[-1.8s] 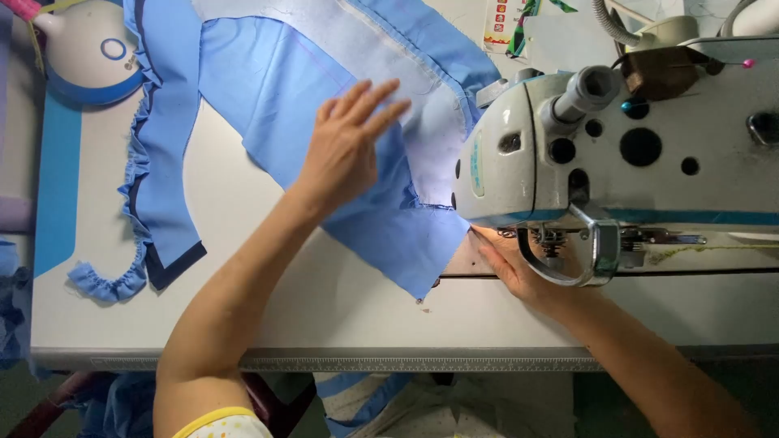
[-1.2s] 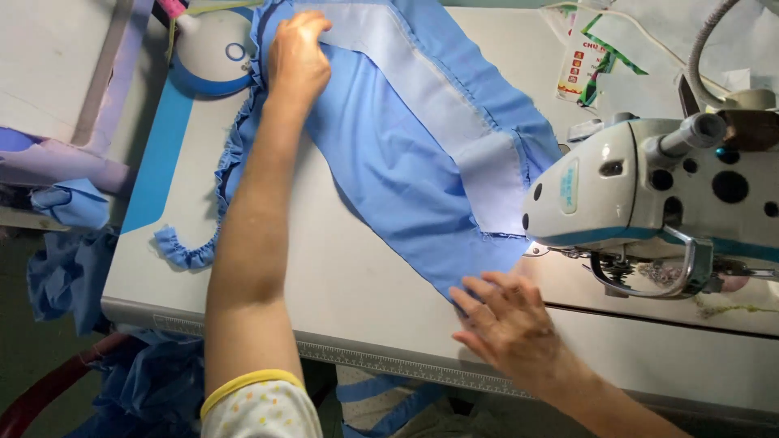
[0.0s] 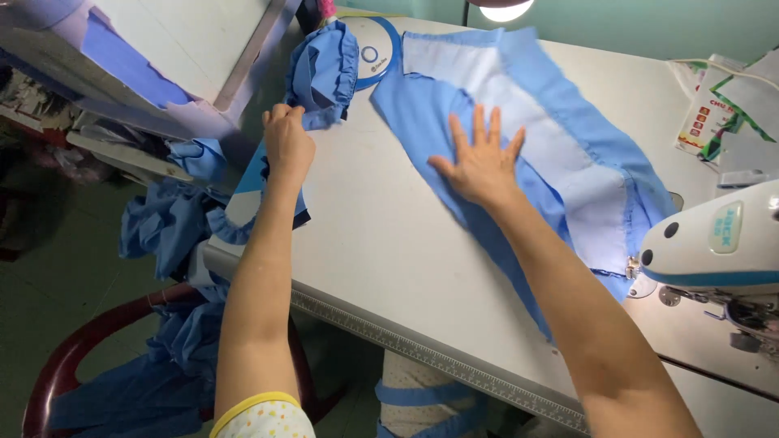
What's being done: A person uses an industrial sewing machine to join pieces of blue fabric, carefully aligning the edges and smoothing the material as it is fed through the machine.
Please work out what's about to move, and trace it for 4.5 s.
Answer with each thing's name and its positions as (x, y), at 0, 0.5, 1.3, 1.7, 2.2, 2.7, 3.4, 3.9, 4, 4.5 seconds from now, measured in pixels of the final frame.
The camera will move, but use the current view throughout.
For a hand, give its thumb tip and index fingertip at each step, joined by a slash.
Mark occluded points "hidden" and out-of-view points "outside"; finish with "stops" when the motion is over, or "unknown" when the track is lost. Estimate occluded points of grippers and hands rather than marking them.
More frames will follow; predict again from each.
blue fabric panel with pale curved facing: (517, 158) (468, 273) (506, 320) (470, 331) (462, 332) (457, 277) (434, 271) (444, 256) (436, 259) (437, 254)
ruffled blue fabric strip: (314, 97) (308, 123) (310, 151) stops
left hand: (297, 127)/(300, 111) (366, 107)/(377, 63) (356, 366)/(354, 361) (313, 382)/(317, 377) (306, 380)/(312, 379) (275, 275)/(281, 271) (270, 269)/(253, 263) (264, 228)/(255, 220) (274, 225)/(281, 198) (290, 224)/(277, 225)
right hand: (432, 157)/(452, 119) (429, 370)/(404, 323) (488, 360)/(493, 308) (462, 304)/(467, 250) (449, 310)/(454, 254) (469, 217)/(490, 181) (407, 243)/(406, 203) (365, 204)/(370, 167) (366, 206)/(372, 165) (434, 277)/(432, 227)

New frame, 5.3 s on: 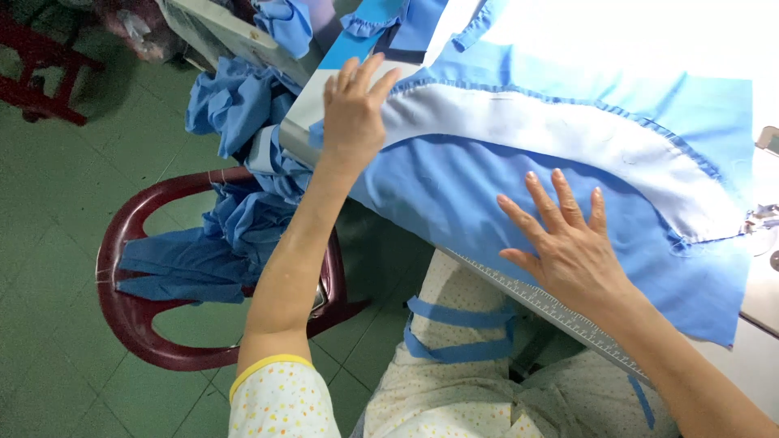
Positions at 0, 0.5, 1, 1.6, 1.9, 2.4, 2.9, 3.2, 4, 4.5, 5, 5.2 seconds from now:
blue fabric panel with pale curved facing: (536, 164) (548, 173) (571, 182) (588, 194) (602, 218) (629, 255) (625, 253) (624, 247) stops
left hand: (366, 98)/(394, 71) (494, 130)/(512, 84) (594, 213)/(636, 180) (652, 247)/(710, 226) (679, 249)/(723, 236) (682, 297)/(730, 256) (673, 298)/(721, 257) (675, 295)/(720, 256) (675, 289)/(719, 262) (681, 285)/(722, 253) (661, 257)/(710, 231) (684, 258)/(737, 244)
right hand: (504, 255)/(501, 200) (526, 267)/(549, 209) (566, 336)/(586, 280) (589, 338)/(616, 297) (604, 321)/(604, 310) (653, 382)/(648, 385) (744, 322)/(762, 304) (737, 313)/(757, 288) (718, 303)/(730, 269) (728, 297)/(740, 263) (740, 312)/(759, 285) (727, 308)/(742, 277)

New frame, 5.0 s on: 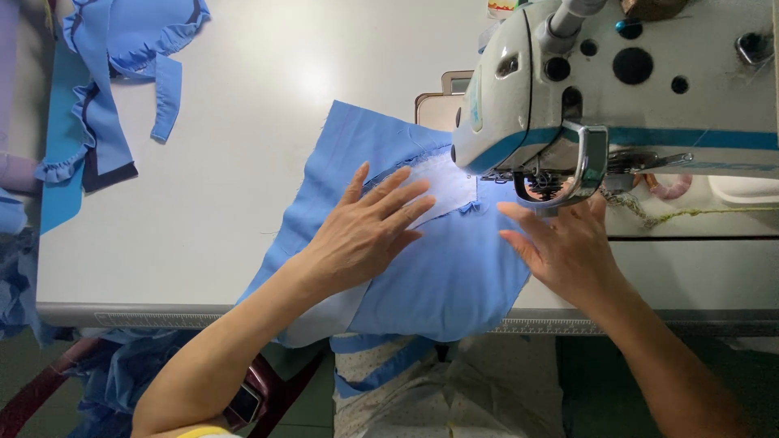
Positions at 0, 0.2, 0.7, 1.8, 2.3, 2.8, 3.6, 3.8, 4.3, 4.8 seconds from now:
blue fabric panel with pale curved facing: (402, 237) (402, 236) (400, 234) (387, 245) (393, 237) (399, 231) (399, 227) (396, 228) (397, 222) (398, 215)
left hand: (422, 236)/(437, 197) (443, 223)/(467, 191) (445, 230)/(465, 200) (437, 215)/(461, 186) (445, 221)/(468, 194) (450, 217)/(467, 191) (448, 198)/(461, 182) (446, 195)/(459, 178) (451, 127)/(473, 87) (448, 126)/(456, 116)
right hand: (511, 235)/(506, 208) (499, 239)/(492, 210) (520, 225)/(511, 202) (493, 269)/(485, 222) (513, 259)/(501, 217) (531, 237)/(512, 207) (550, 180)/(558, 167) (551, 190)/(565, 176) unknown

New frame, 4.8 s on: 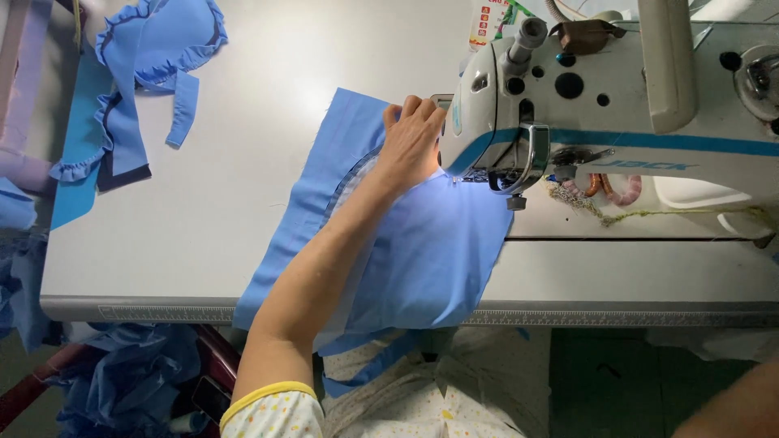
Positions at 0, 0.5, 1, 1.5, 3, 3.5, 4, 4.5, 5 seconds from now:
blue fabric panel with pale curved facing: (389, 219) (312, 241) (302, 262) (305, 276) (280, 209) (280, 192) (266, 199) (271, 197) (266, 189)
red-handled thread snips: hidden hidden (441, 201) (429, 192) (492, 207) stops
left hand: (434, 141)/(441, 132) (315, 133)/(311, 121) (300, 148)/(302, 136) (301, 180)/(301, 168) (252, 234)/(258, 194) (184, 271)/(169, 236) (153, 292)/(133, 262) (146, 288)/(130, 256) (133, 295)/(115, 263)

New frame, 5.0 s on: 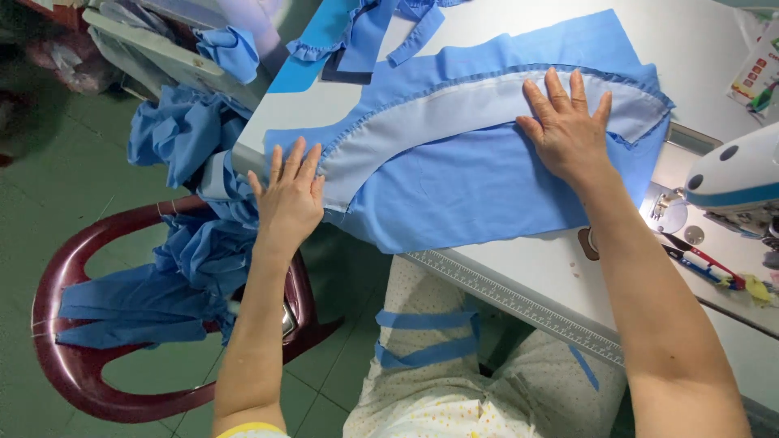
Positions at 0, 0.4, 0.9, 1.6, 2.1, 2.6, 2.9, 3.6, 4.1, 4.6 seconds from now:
blue fabric panel with pale curved facing: (475, 140) (458, 143) (456, 140) (503, 59) (476, 147) (474, 137) (476, 135) (492, 143) stops
left hand: (322, 178)/(321, 144) (387, 166)/(389, 130) (366, 118)/(347, 81) (323, 137)/(327, 132) (408, 181)/(400, 143) (472, 103)/(476, 74) (507, 200)/(518, 163) (337, 158)/(327, 124) (323, 139)/(321, 119) (342, 151)/(332, 125)
right hand: (516, 117)/(523, 83) (494, 121)/(492, 87) (579, 63)/(599, 17) (633, 138)/(616, 136) (525, 221)/(544, 170) (522, 274)/(524, 222) (518, 250)/(528, 196) (500, 261)/(489, 208) (500, 252)/(491, 200) (501, 251)/(493, 199)

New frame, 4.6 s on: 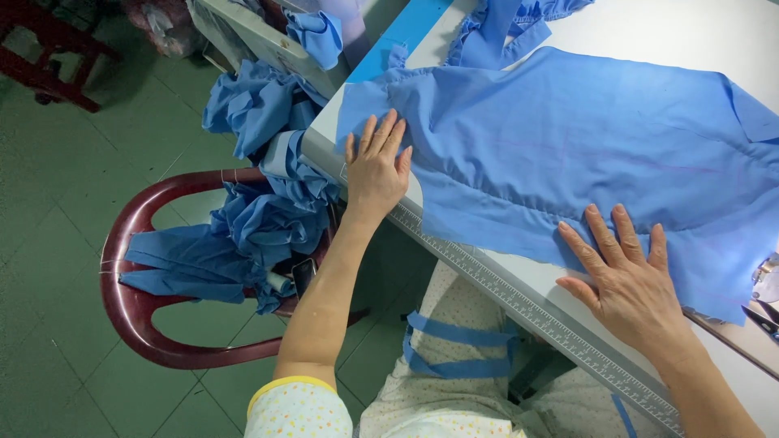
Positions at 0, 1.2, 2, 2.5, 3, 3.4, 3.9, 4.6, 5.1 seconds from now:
ruffled blue fabric strip: (493, 27) (493, 27) outside outside outside outside (470, 2) stops
left hand: (410, 150)/(404, 122) (402, 145)/(408, 121) (440, 32)/(447, 31) (473, 106)/(466, 97) (446, 55)/(436, 54) (422, 96)/(428, 65) (405, 113)/(407, 91) (425, 128)/(427, 100) (425, 128)/(426, 99)
right hand: (563, 284)/(564, 228) (562, 285)/(565, 228) (521, 279)/(514, 226) stops

